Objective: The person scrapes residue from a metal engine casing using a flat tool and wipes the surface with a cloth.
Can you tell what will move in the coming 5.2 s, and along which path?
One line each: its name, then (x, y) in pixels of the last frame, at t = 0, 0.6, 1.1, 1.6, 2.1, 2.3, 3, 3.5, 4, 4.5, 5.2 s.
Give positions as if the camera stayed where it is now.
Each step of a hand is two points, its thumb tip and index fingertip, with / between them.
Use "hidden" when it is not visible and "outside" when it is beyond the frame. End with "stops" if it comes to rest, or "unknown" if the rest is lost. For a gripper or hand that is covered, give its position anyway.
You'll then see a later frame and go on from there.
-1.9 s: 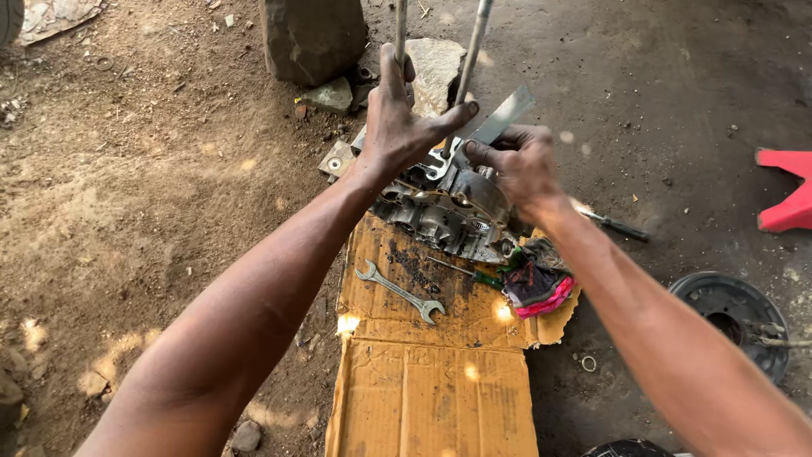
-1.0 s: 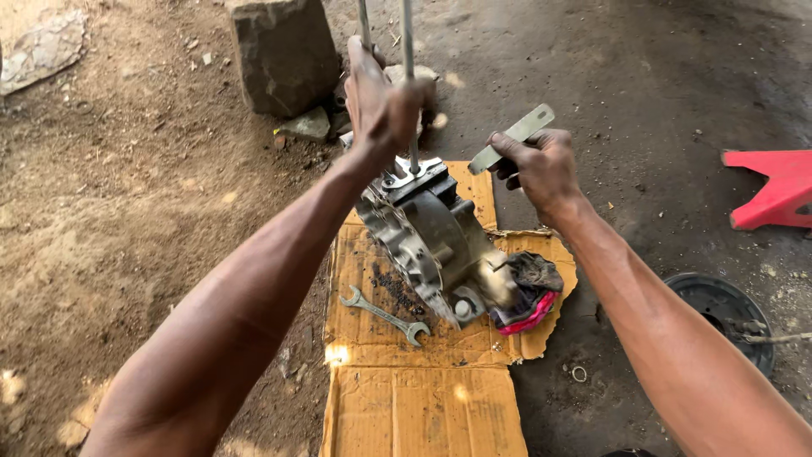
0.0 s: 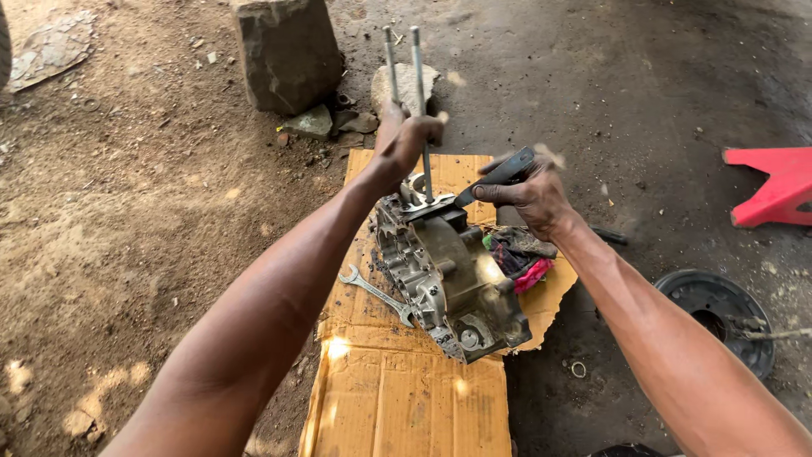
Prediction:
flat metal scraper blade: (495, 176) (495, 186) (492, 191) (466, 202) (454, 209) (478, 202) (454, 209) (455, 211) (438, 216) (475, 186) (500, 237)
right hand: (480, 194)/(484, 183) (497, 193)/(508, 180) (490, 196)/(490, 187) (470, 204)/(475, 203) (469, 207)/(475, 206) (474, 205)/(481, 203) (468, 212)/(472, 204) (459, 231)/(447, 215) (455, 215)/(454, 189) (481, 183)/(480, 181) (509, 254)/(512, 254)

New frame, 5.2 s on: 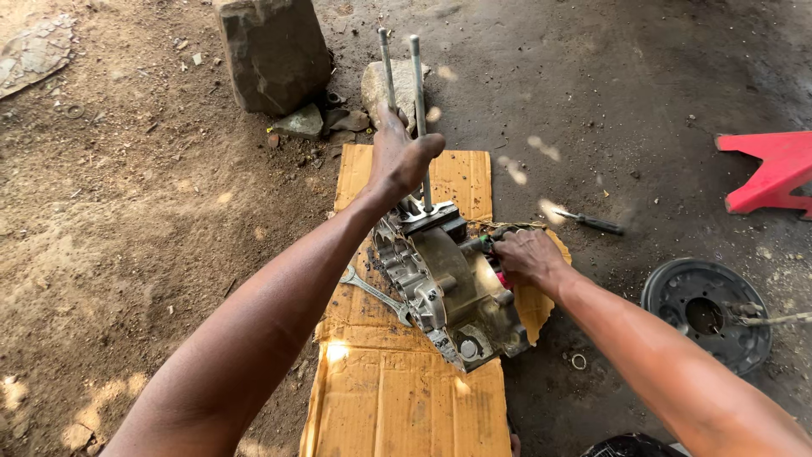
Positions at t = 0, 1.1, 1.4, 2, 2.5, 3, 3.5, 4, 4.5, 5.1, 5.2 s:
flat metal scraper blade: (497, 236) (502, 210) (483, 199) (477, 197) (482, 194) (502, 179) (460, 207) (465, 209) (443, 212) (434, 220) (430, 222)
right hand: (507, 253)/(510, 252) (494, 235)/(502, 214) (483, 211)/(476, 199) (483, 199)/(499, 204) (497, 187)/(491, 199) (500, 177)/(510, 178) (481, 208)/(477, 211) (478, 212)/(479, 208) (461, 214)/(464, 212) (453, 217)/(448, 213) (452, 219)/(444, 213)

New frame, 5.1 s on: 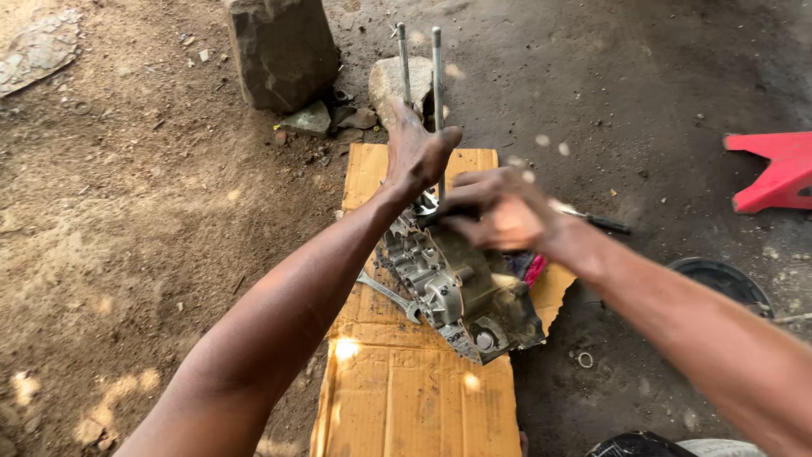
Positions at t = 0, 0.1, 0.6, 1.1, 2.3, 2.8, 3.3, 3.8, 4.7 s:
flat metal scraper blade: (438, 216) (433, 218) (443, 214) (447, 215) (444, 213) (446, 217) (465, 172) (465, 176) (492, 192)
right hand: (456, 213)/(451, 208) (456, 214)/(447, 209) (464, 206)/(441, 211) (462, 204)/(448, 201) (462, 216)/(474, 209) (453, 219)/(468, 212) (468, 186)/(459, 165) (462, 206)/(463, 199) (484, 205)/(477, 207)

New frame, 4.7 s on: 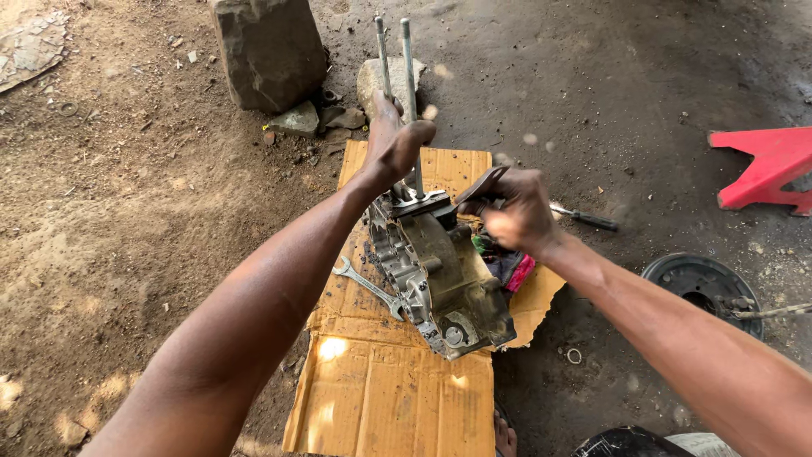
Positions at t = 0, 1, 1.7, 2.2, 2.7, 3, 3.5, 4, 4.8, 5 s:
metal engine casing with long studs: (435, 269) (433, 268) (434, 267) (433, 270) (438, 271) (439, 271) (457, 256) stops
flat metal scraper blade: (480, 188) (502, 199) (483, 211) (469, 215) (470, 204) (476, 212) (468, 197) (459, 204) (466, 204) (466, 204)
left hand: (425, 129)/(397, 104) (424, 130)/(397, 106) (424, 131)/(397, 105) (416, 132)/(393, 105) (423, 131)/(399, 107) (421, 130)/(394, 106) (401, 129)/(362, 109) (400, 129)/(365, 112) stops
right hand: (472, 201)/(464, 203) (492, 202)/(495, 190) (493, 216)/(496, 214) (478, 216)/(484, 209) (485, 206)/(495, 211) (485, 217)/(498, 217) (479, 197)/(510, 199) (463, 212)/(477, 203) (475, 207)/(511, 207) (469, 210)/(492, 214)

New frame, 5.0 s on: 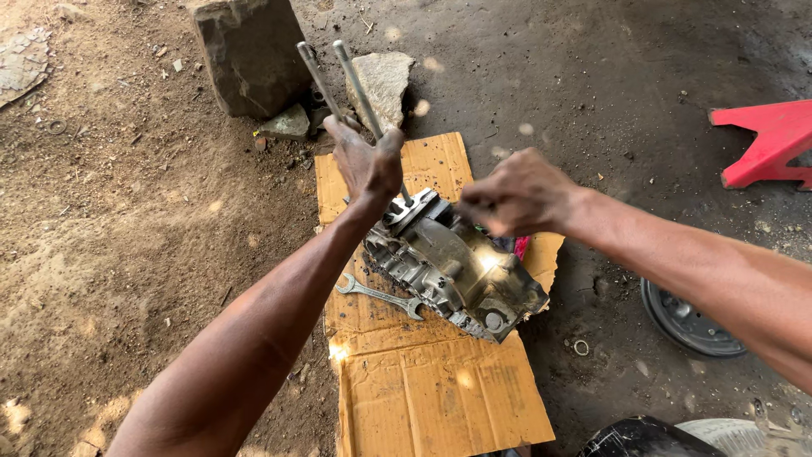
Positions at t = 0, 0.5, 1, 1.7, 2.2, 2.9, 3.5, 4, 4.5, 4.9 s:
left hand: (391, 139)/(355, 123) (395, 134)/(359, 120) (392, 135)/(351, 117) (392, 137)/(353, 120) (389, 134)/(352, 118) (396, 135)/(359, 119) (395, 135)/(356, 116) (395, 133)/(350, 116) (388, 133)/(342, 115) (389, 127)/(340, 113)
right hand: (461, 213)/(484, 216) (472, 199)/(507, 204) (472, 207)/(503, 205) (469, 204)/(497, 196) (465, 209)/(496, 202) (476, 215)/(466, 204) (473, 226)/(470, 215) (483, 211)/(493, 213) (484, 198)/(490, 189) (463, 203)/(456, 195)

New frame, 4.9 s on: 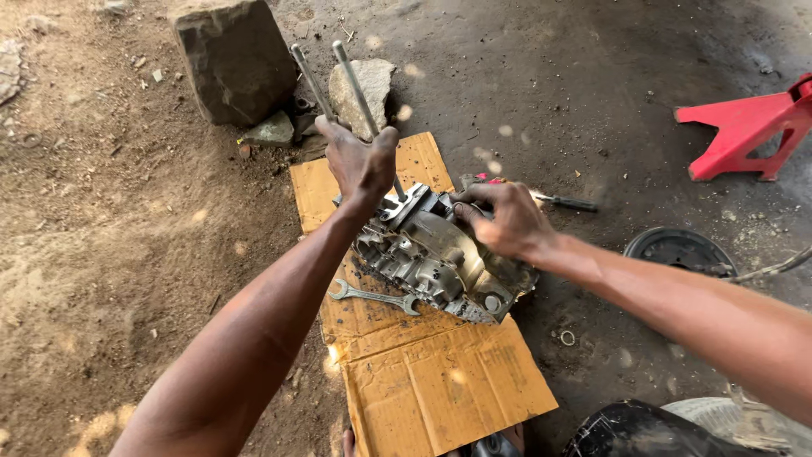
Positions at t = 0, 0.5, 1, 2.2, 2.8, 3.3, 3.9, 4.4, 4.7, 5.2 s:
right hand: (463, 206)/(456, 198) (447, 201)/(442, 197) (472, 216)/(471, 210) (472, 215)/(471, 209) (453, 207)/(450, 205) (461, 189)/(460, 191) (463, 213)/(463, 210) (459, 209)/(439, 197) (491, 217)/(473, 207) (479, 210)/(463, 209)

